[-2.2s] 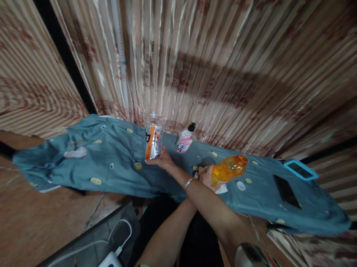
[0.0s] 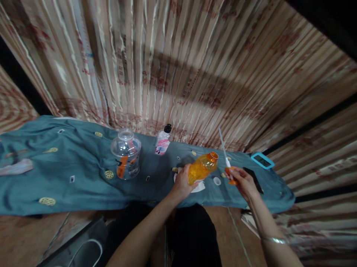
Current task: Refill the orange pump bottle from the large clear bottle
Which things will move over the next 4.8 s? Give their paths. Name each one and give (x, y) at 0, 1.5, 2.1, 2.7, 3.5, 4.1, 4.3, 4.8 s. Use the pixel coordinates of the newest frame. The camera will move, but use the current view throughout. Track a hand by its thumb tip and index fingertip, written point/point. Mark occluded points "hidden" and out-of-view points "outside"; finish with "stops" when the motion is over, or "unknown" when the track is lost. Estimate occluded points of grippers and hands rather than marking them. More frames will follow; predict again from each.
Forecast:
orange pump head with tube: (229, 170) hidden (213, 151) (220, 148) (222, 148) (221, 150) (222, 150) (228, 149)

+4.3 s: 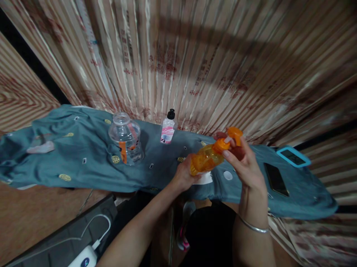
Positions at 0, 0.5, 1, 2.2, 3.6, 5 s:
orange pump head with tube: (229, 139) (237, 137) (229, 138) (228, 137) stops
right hand: (218, 155)/(224, 134) (226, 148)/(228, 138) (223, 149)/(220, 139) (214, 142)/(221, 143) (215, 145)/(223, 140) (214, 148)/(223, 141)

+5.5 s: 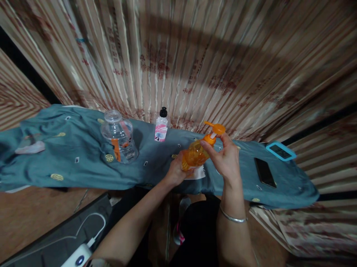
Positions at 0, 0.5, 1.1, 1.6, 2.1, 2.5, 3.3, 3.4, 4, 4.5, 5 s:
orange translucent bottle: (196, 154) (195, 154) (197, 154) (196, 153) (192, 151) (190, 151) (188, 155) (189, 155) (191, 151) (194, 151) (197, 159)
orange pump head with tube: (215, 133) (213, 131) (213, 131) (211, 131) (206, 128) (204, 129) (208, 128) (211, 129) (207, 129) (208, 129) (218, 129)
white tissue: (197, 174) (197, 174) (197, 174) (196, 174) (204, 162) (219, 147) (200, 138) (202, 140) (198, 152) (191, 167) (214, 143)
left hand: (195, 170)/(190, 154) (196, 169)/(190, 153) (194, 171)/(190, 153) (194, 169)/(188, 154) (192, 167)/(185, 152) (193, 166)/(185, 153) (193, 168)/(186, 153) (193, 168)/(186, 153) (190, 172)/(186, 154) (186, 174)/(185, 153) (197, 187)/(186, 157)
right hand: (204, 141)/(210, 134) (202, 139)/(204, 137) (209, 146)/(208, 143) (197, 165)/(200, 167) (209, 153)/(211, 158) (230, 143)/(223, 141) (194, 138)/(198, 135) (194, 140)/(199, 137) (185, 156)/(202, 145) (182, 170)/(192, 160) (198, 141)/(208, 135)

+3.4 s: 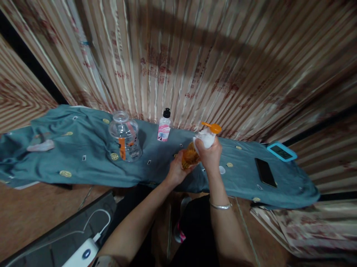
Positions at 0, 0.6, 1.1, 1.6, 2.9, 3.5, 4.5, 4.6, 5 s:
orange translucent bottle: (191, 154) (193, 150) (196, 150) (199, 158) (202, 149) (201, 150) (202, 154) stops
orange pump head with tube: (213, 129) (209, 129) (210, 128) (219, 128) (216, 129) (212, 128) (221, 127) (223, 126) (223, 129)
white tissue: (205, 139) (200, 150) (193, 165) (215, 140) (200, 165) (200, 168) (216, 141) (207, 141) (210, 144)
left hand: (195, 167)/(188, 152) (193, 170)/(188, 153) (188, 173)/(187, 152) (199, 185)/(188, 156) (197, 170)/(190, 155) (195, 170)/(195, 171) (196, 161)/(190, 143) (198, 162)/(195, 147) (200, 166)/(195, 148)
right hand: (197, 139)/(201, 136) (188, 154)/(204, 144) (184, 168)/(194, 159) (201, 140)/(210, 135) (191, 163)/(198, 159) (194, 174)/(202, 163) (221, 141)/(218, 140) (212, 135)/(217, 131) (210, 138)/(214, 137)

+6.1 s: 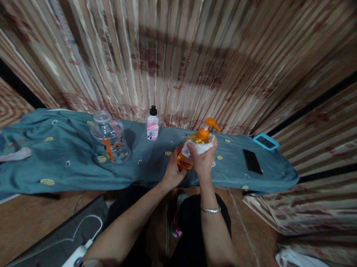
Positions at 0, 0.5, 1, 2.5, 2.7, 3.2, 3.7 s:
orange translucent bottle: (192, 149) (194, 145) (191, 146) (193, 146) (185, 140) (173, 139) (172, 138)
orange pump head with tube: (208, 127) (206, 121) (205, 124) (202, 124) (189, 117) (165, 110) (167, 108)
white tissue: (199, 148) (193, 156) (195, 160) hidden (188, 155) (188, 155) (175, 171)
left hand: (185, 169)/(180, 148) (185, 167)/(180, 148) (193, 158)/(183, 142) (196, 161)/(184, 144) (191, 153)/(182, 142) (181, 146)/(173, 140) (179, 147)/(170, 138)
right hand: (189, 146)/(213, 138) (180, 156)/(203, 149) (183, 161)/(200, 152) unknown

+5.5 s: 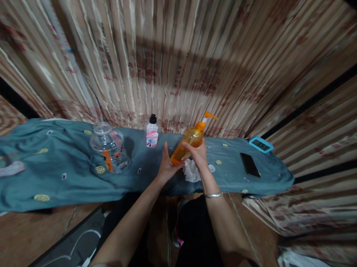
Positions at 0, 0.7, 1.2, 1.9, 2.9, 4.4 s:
orange translucent bottle: (188, 144) (207, 135) (204, 135) stops
orange pump head with tube: (205, 119) (219, 114) (218, 116) stops
white tissue: (191, 171) (191, 171) (191, 171) (189, 161) (175, 159) (163, 164)
left hand: (184, 163)/(166, 142) (186, 168)/(175, 147) (186, 167)/(176, 148) (186, 163)/(185, 163) (179, 162)/(178, 165) (159, 152)/(146, 142)
right hand: (183, 142)/(195, 136) (201, 133)/(216, 129) (197, 135)/(217, 131) (189, 163)/(187, 164) (178, 153)/(178, 158) (148, 133)/(155, 129)

